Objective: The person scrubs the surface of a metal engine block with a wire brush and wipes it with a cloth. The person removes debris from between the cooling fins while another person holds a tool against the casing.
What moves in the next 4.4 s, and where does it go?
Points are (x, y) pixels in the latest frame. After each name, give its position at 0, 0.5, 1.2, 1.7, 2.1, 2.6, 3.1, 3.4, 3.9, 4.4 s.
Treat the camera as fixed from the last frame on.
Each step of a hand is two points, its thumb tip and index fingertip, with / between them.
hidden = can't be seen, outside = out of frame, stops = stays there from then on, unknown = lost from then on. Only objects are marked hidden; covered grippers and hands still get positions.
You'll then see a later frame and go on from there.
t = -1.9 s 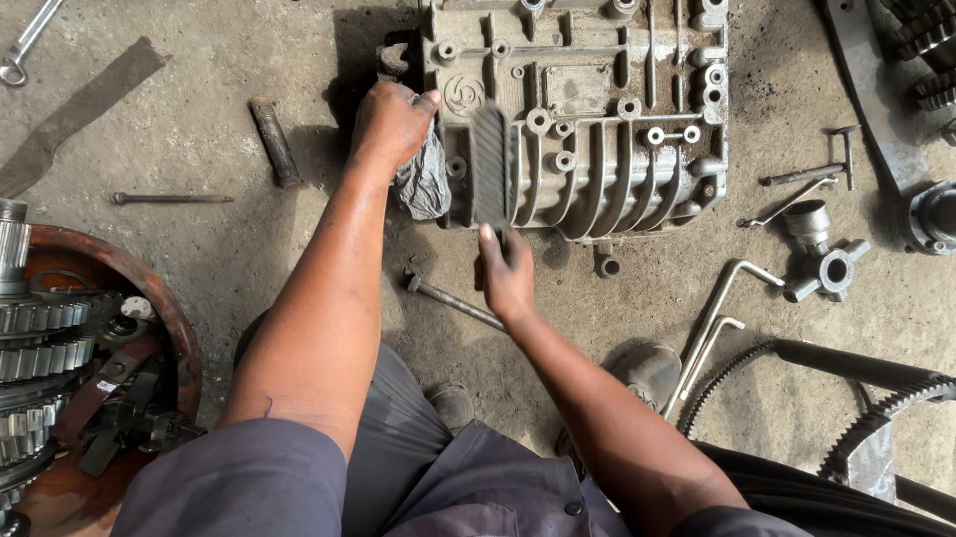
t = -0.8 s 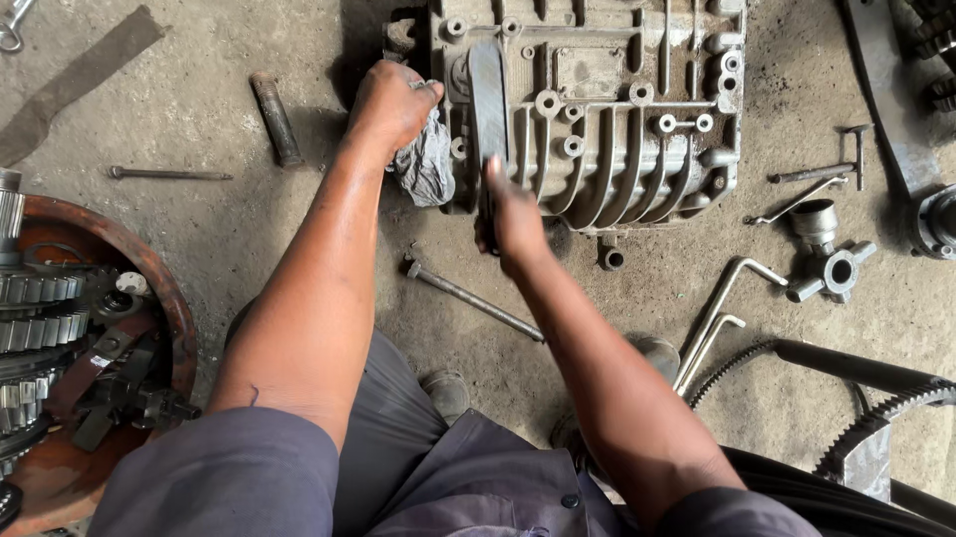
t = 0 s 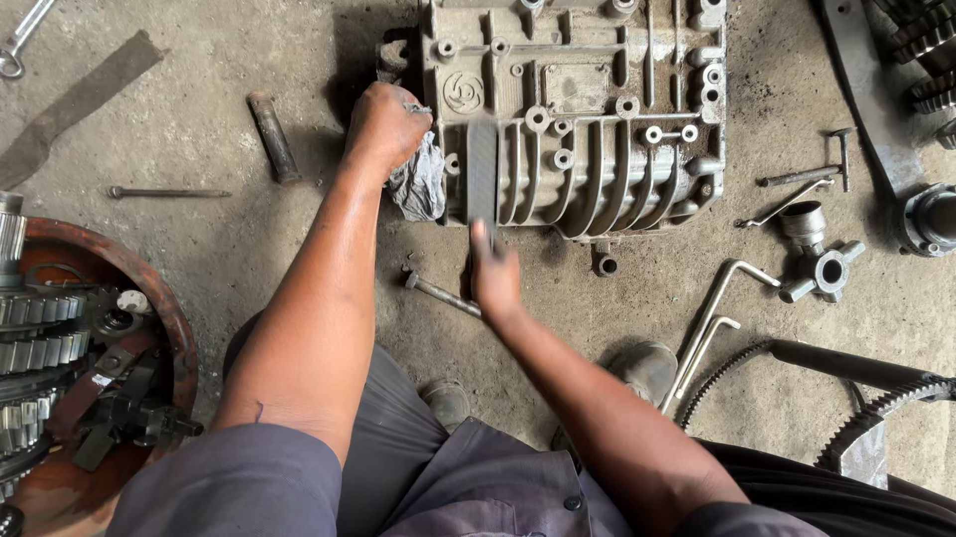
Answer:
wire brush: (482, 197) (509, 237) (497, 248) (499, 257) (498, 230) (491, 267) (514, 234) (518, 190) (518, 252) (516, 250)
left hand: (423, 113)/(415, 100) (448, 81)/(421, 112) (445, 93)/(427, 103) (443, 90)/(423, 97) (443, 89)/(422, 99) (444, 85)/(425, 93) (446, 94)/(429, 101) stops
right hand: (479, 222)/(465, 241) (507, 261)/(503, 284) (505, 249)/(490, 270) (505, 261)/(490, 288) (509, 237)/(497, 268) (501, 278)/(488, 281) (505, 253)/(504, 267) (508, 222)/(510, 241) (508, 267)/(514, 288) (505, 276)/(508, 287)

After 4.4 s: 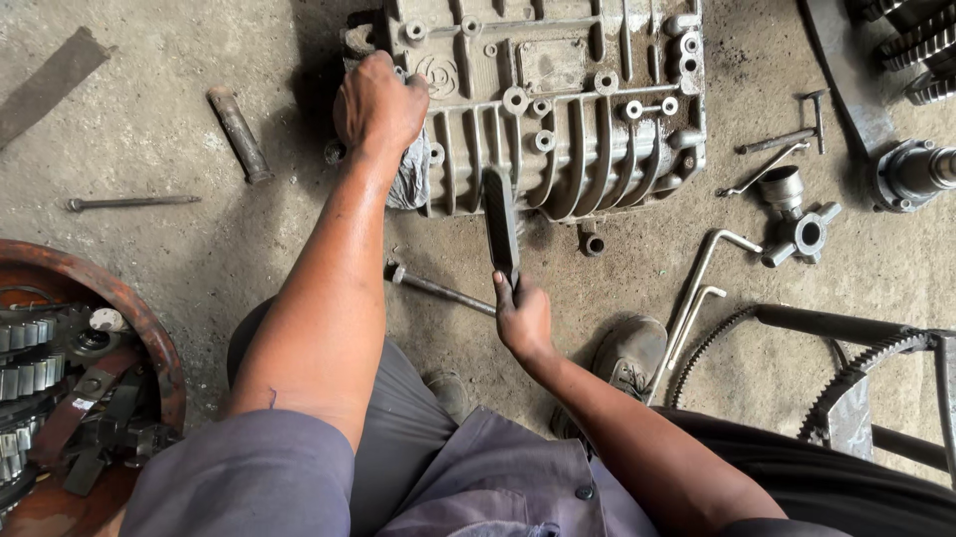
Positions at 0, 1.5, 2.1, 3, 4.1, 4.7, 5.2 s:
wire brush: (502, 239) (522, 129) (526, 227) (524, 234) (515, 181) (517, 142) (515, 164)
right hand: (493, 265)/(497, 277) (523, 195)/(518, 199) (525, 246)/(530, 250) (528, 247)/(528, 252) (510, 225)/(510, 226) (511, 200)/(505, 204) (515, 212)/(510, 212)

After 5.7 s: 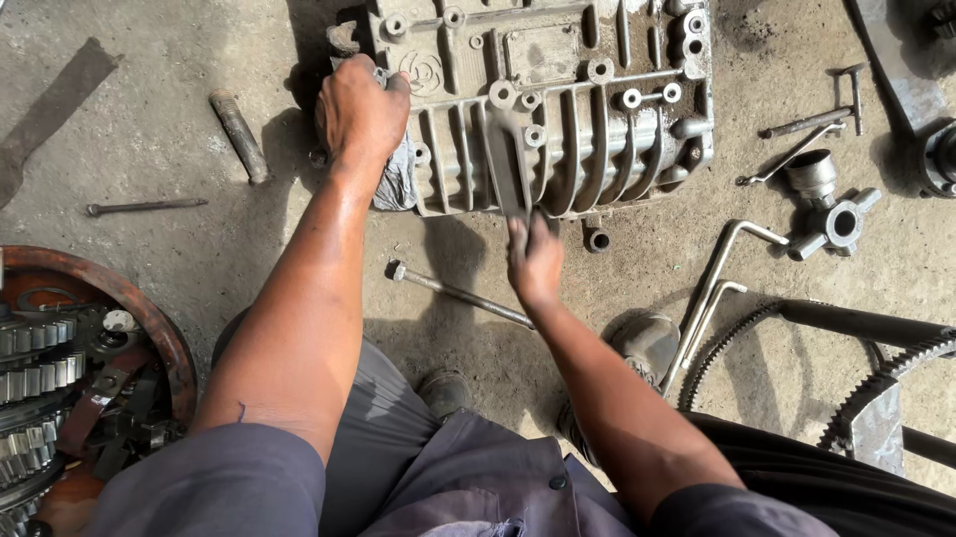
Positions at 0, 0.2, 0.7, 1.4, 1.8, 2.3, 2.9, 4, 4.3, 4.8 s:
wire brush: (511, 185) (519, 222) (513, 186) (520, 213) (512, 175) (529, 199) (532, 182) (532, 217) (848, 110) (758, 128)
grey cloth rag: (394, 173) (404, 179) (401, 172) (399, 172) (399, 173) (404, 167) (406, 168) (400, 170) (376, 163) (380, 173)
left hand: (399, 77)/(388, 94) (409, 85)/(394, 95) (408, 76)/(391, 92) (406, 76)/(388, 96) (408, 75)/(390, 91) (413, 74)/(395, 89) (410, 74)/(397, 90) (401, 82)/(383, 80) (344, 98)/(342, 102) (365, 113)/(363, 112)
right hand: (514, 217)/(514, 233) (517, 240)/(516, 244) (511, 221)/(513, 228) (524, 232)/(514, 254) (520, 216)/(508, 234) (536, 221)/(519, 239) (533, 221)/(518, 243) (517, 253)/(525, 232) (730, 149)/(750, 148) (687, 161)/(689, 162)

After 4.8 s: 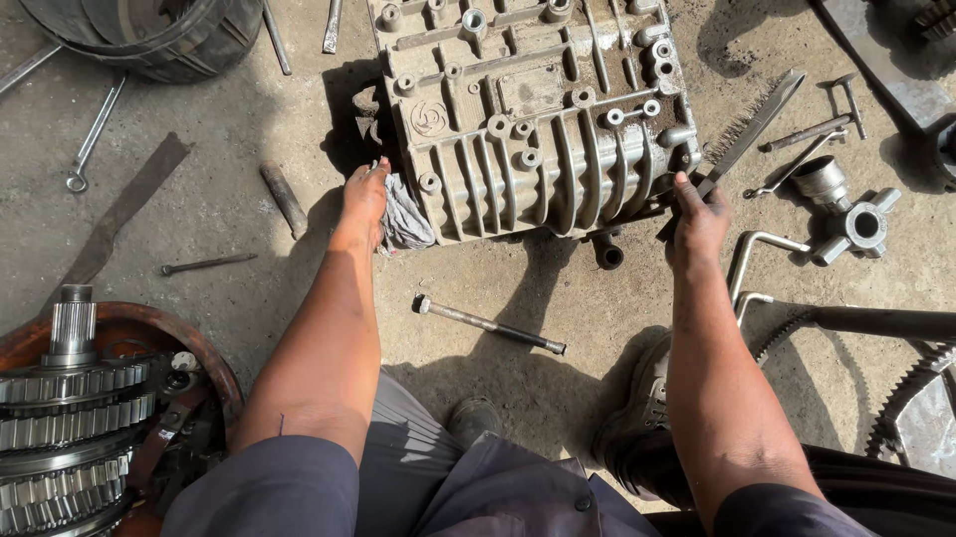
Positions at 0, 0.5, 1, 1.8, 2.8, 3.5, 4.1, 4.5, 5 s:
wire brush: (742, 140) (727, 167) (805, 129) (785, 4) (575, 182) (573, 112) (580, 199) (576, 178) (575, 198)
grey cloth rag: (402, 215) (388, 213) (384, 214) (448, 173) (456, 149) (459, 147) (455, 146) stops
finned metal engine casing: (535, 110) (534, 109) (576, 136) (588, 156) (581, 148) (576, 155) stops
left hand: (386, 165)/(386, 164) (374, 174)/(377, 177) (372, 167)/(364, 191) (444, 145)/(425, 132) (454, 116)/(433, 107) (456, 114)/(438, 108) (451, 113)/(433, 106) (450, 107)/(430, 109) (448, 111)/(429, 116)
right hand: (680, 177)/(683, 178) (656, 189)/(665, 188) (700, 180)/(709, 180) (736, 57)/(786, 68) (602, 253)/(585, 183) (608, 200)/(584, 131) (611, 270)/(582, 201) (603, 262)/(577, 191) (610, 271)/(579, 194)

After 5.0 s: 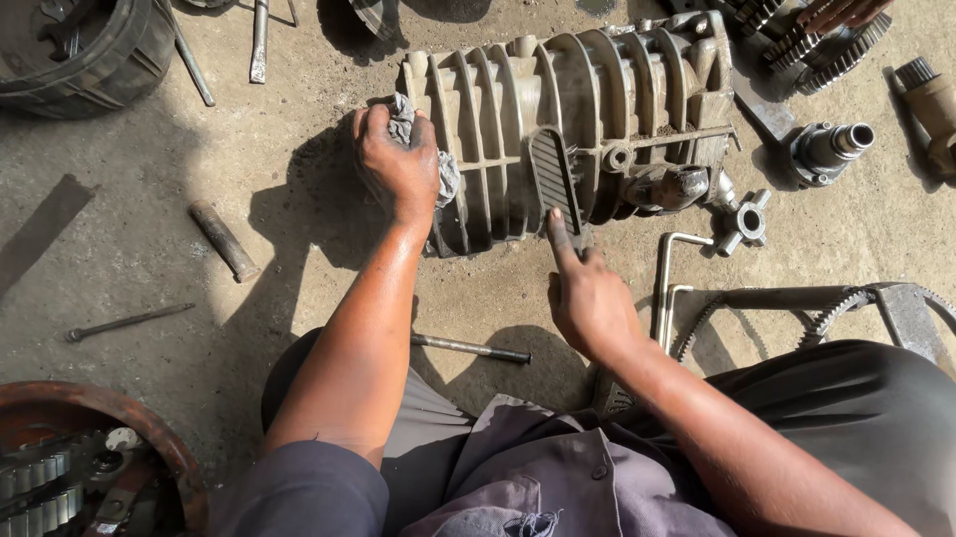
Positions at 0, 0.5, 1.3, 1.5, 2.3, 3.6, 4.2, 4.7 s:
wire brush: (556, 191) (566, 195) (549, 105) (551, 208) (525, 145) (537, 193) (534, 140) (527, 134)
left hand: (421, 115)/(401, 121) (421, 114)/(401, 118) (423, 111)/(403, 115) (422, 112)/(401, 117) (419, 115)/(393, 100) (428, 111)/(404, 106) stops
right hand: (598, 256)/(560, 186) (592, 260)/(562, 187) (556, 216)/(547, 129) (558, 306)/(547, 221) (547, 241)/(540, 151) (576, 256)/(548, 175) (579, 216)/(546, 144) (560, 218)/(544, 142)

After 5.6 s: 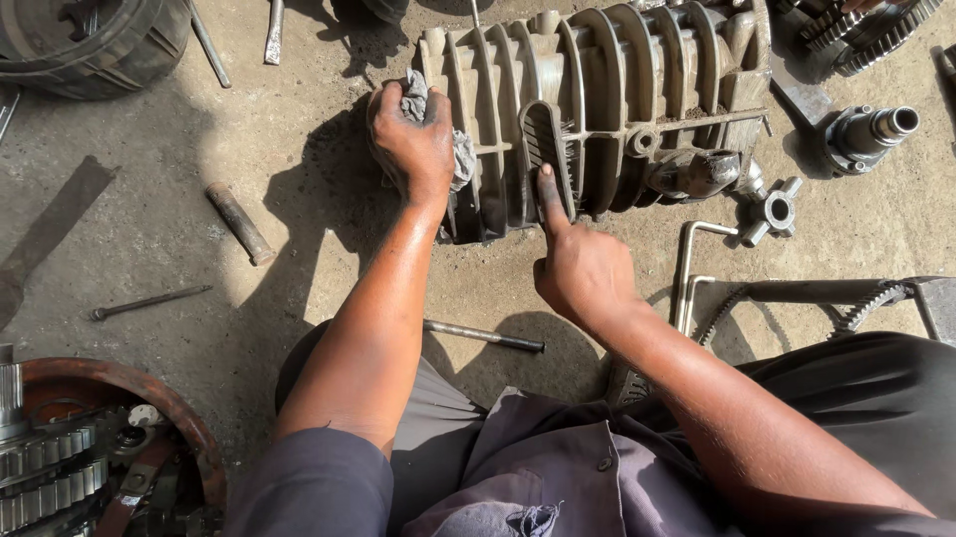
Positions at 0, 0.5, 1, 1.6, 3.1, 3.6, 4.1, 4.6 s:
wire brush: (547, 161) (548, 175) (545, 163) (564, 163) (523, 122) (521, 107) (510, 127) (502, 69)
left hand: (434, 88)/(410, 87) (432, 87)/(411, 87) (432, 89)/(410, 90) (435, 93)/(412, 93) (416, 75)/(407, 82) stops
right hand: (571, 231)/(554, 149) (574, 249)/(556, 172) (575, 231)/(552, 153) (573, 280)/(574, 172) (551, 189)/(533, 111) (554, 181)/(528, 101) (511, 220)/(530, 122) (494, 141)/(528, 74)

